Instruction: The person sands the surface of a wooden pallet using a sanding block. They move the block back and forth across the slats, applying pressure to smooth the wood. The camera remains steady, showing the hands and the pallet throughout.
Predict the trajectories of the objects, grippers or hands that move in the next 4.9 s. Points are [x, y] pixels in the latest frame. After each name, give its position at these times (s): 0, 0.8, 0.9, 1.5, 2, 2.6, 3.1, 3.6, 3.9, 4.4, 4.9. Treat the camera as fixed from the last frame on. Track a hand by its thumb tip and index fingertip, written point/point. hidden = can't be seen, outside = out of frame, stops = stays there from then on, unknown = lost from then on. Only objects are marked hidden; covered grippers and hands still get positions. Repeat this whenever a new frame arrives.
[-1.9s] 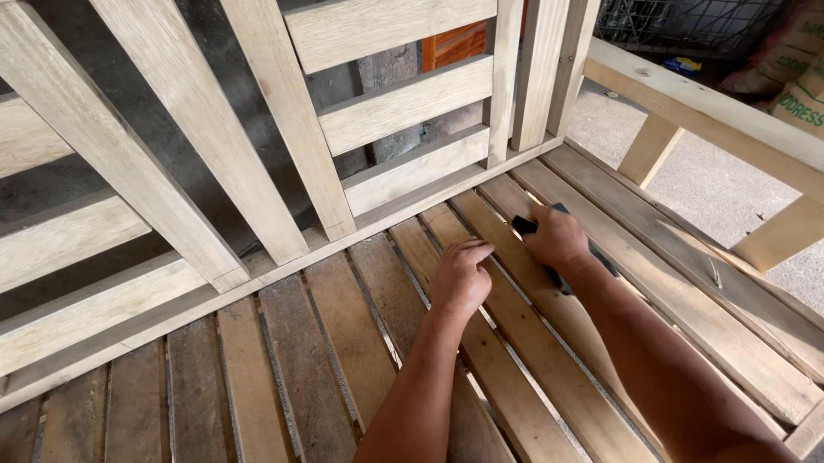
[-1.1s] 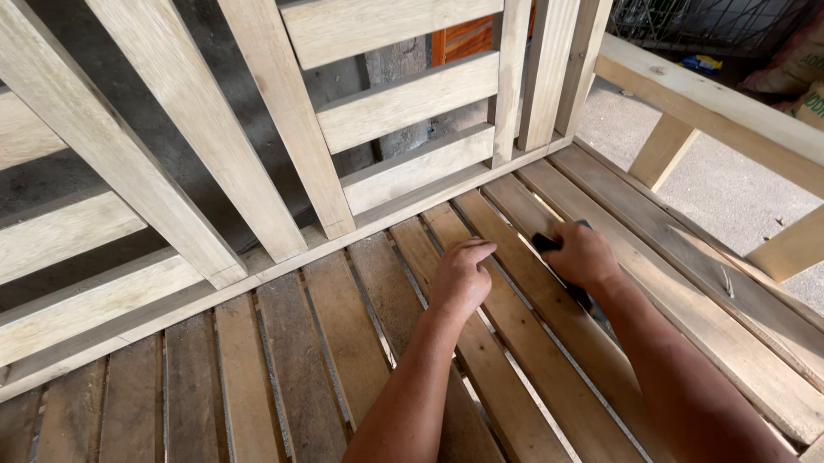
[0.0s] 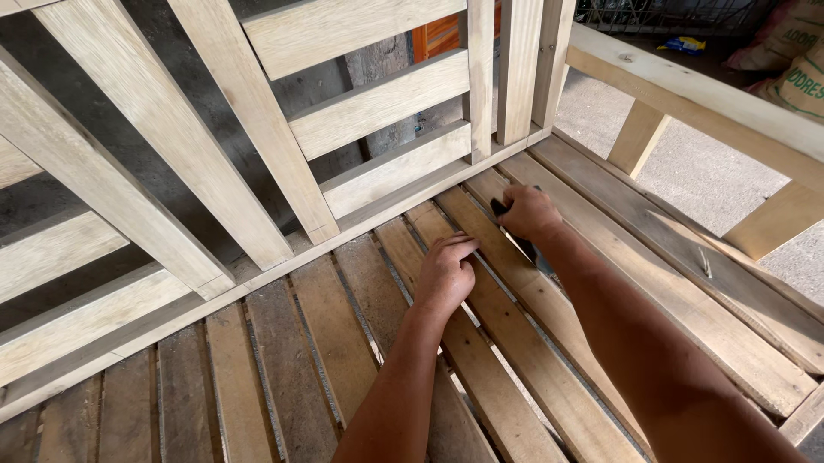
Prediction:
dark gray folded sandpaper: [529, 229] [517, 216] [506, 208] [568, 263] [516, 217] [560, 250] [673, 361] [563, 255] [625, 318] [680, 367] [718, 391]
left hand: [461, 259]/[478, 241] [459, 259]/[478, 241] [459, 261]/[477, 240] [458, 258]/[475, 241] [458, 259]/[478, 241] [457, 260]/[476, 241] [461, 254]/[476, 239] [473, 264]/[486, 252] [467, 262]/[481, 251] [477, 270]/[488, 257] [487, 295]/[501, 282]
right hand: [499, 219]/[505, 208] [488, 208]/[492, 193] [479, 202]/[482, 190] [532, 259]/[527, 244] [489, 211]/[490, 202] [515, 244]/[513, 229] [611, 347]/[603, 330] [522, 251]/[521, 236] [584, 316]/[579, 299] [624, 356]/[623, 343] [657, 378]/[657, 362]

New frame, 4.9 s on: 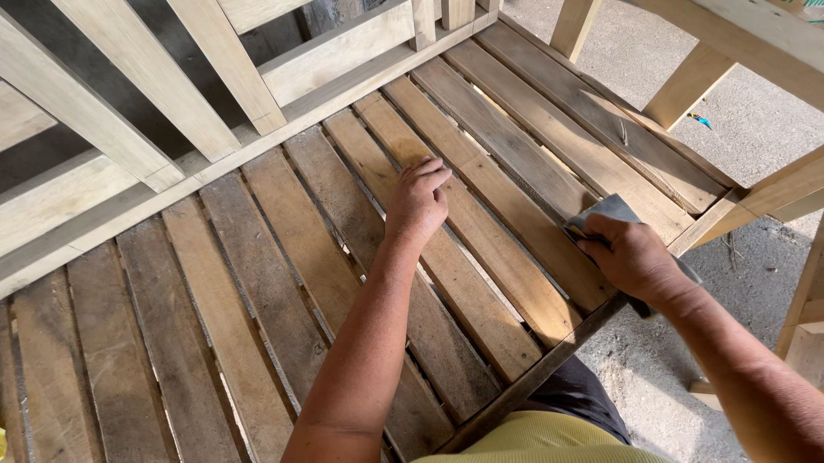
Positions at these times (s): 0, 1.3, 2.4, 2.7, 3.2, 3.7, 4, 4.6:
dark gray folded sandpaper: [628, 251] [593, 273] [515, 190] [482, 155] [506, 180] [448, 124] [435, 109] [507, 178]
left hand: [432, 185]/[445, 172] [435, 185]/[445, 164] [431, 173]/[433, 146] [427, 171]/[428, 143] [429, 172]/[427, 143] [426, 169]/[410, 135] stops
right hand: [580, 246]/[582, 233] [541, 267]/[540, 258] [469, 187]/[470, 175] [441, 150]/[442, 142] [466, 176]/[461, 165] [413, 122]/[415, 112] [403, 104]/[403, 97] [468, 175]/[461, 167]

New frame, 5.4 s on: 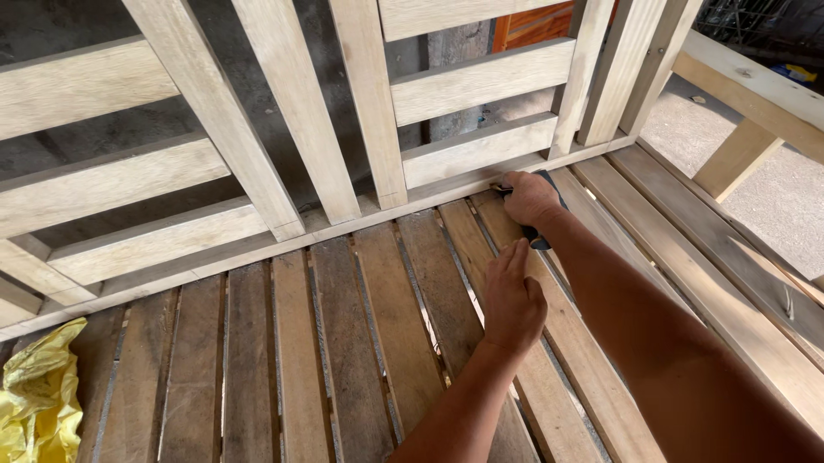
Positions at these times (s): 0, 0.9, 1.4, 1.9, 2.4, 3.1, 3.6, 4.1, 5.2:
dark gray folded sandpaper: [536, 208] [606, 292] [546, 214] [587, 269] [600, 289] [533, 213] [618, 315] [570, 257] [627, 325]
right hand: [507, 198]/[502, 185] [561, 280]/[554, 268] [511, 204]/[514, 193] [550, 257]/[545, 243] [563, 277]/[559, 260] [514, 197]/[511, 184] [579, 299]/[572, 278] [540, 244]/[538, 229] [585, 306]/[581, 288]

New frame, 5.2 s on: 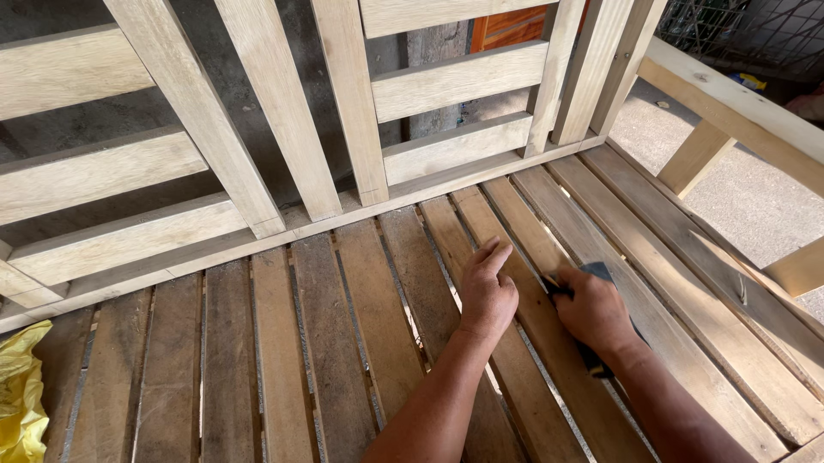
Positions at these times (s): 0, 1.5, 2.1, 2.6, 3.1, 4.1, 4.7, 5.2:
dark gray folded sandpaper: [596, 313] [566, 245] [543, 221] [527, 208] [543, 223] [552, 232] [586, 278] [539, 215]
left hand: [497, 274]/[506, 244] [498, 271]/[509, 245] [491, 268]/[489, 233] [492, 266]/[488, 233] [492, 270]/[491, 237] stops
right hand: [558, 295]/[554, 278] [511, 255]/[511, 231] [491, 221]/[494, 202] [481, 199]/[486, 186] [492, 218]/[495, 202] [500, 227]/[503, 210] [530, 283]/[532, 252] [489, 214]/[493, 194]

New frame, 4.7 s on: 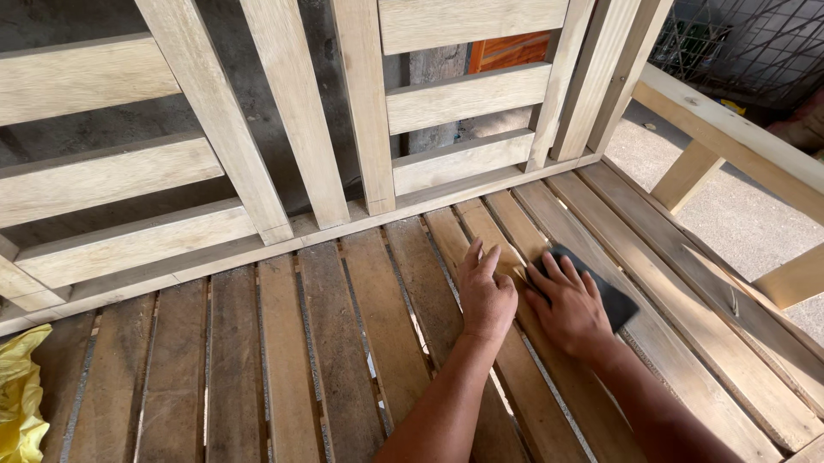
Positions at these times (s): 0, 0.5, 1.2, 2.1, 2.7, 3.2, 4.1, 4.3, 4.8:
dark gray folded sandpaper: [582, 289] [536, 227] [573, 274] [601, 313] [529, 221] [568, 286] [560, 268] [541, 234] [562, 267]
right hand: [528, 294]/[530, 263] [487, 226]/[491, 206] [520, 277]/[522, 251] [540, 322]/[540, 283] [483, 225]/[495, 194] [515, 289]/[526, 256] [507, 270]/[513, 241] [493, 232]/[500, 207] [512, 276]/[515, 242]

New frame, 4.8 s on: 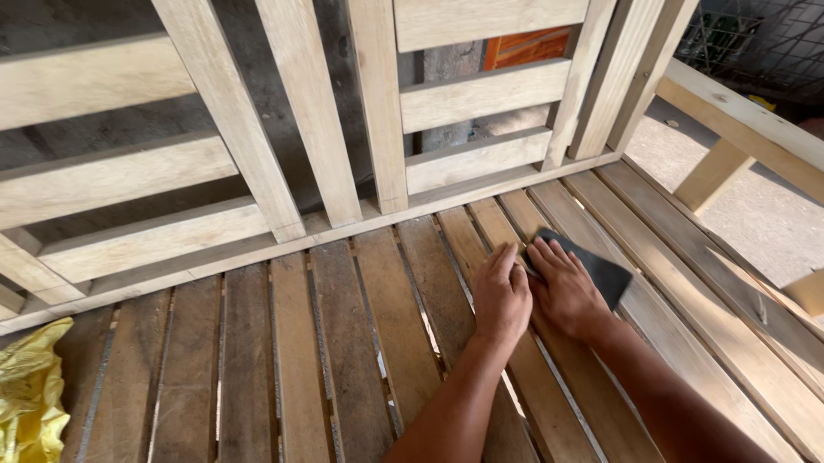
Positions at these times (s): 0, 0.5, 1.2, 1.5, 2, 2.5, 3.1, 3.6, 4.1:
dark gray folded sandpaper: [579, 268] [561, 230] [603, 302] [569, 239] [634, 348] [597, 264] [597, 273] [617, 320] [565, 236]
right hand: [527, 276]/[530, 241] [510, 227]/[517, 201] [552, 307]/[552, 270] [521, 240]/[525, 214] [573, 352]/[574, 309] [545, 262]/[549, 235] [543, 272]/[545, 243] [561, 329]/[563, 291] [518, 236]/[521, 210]

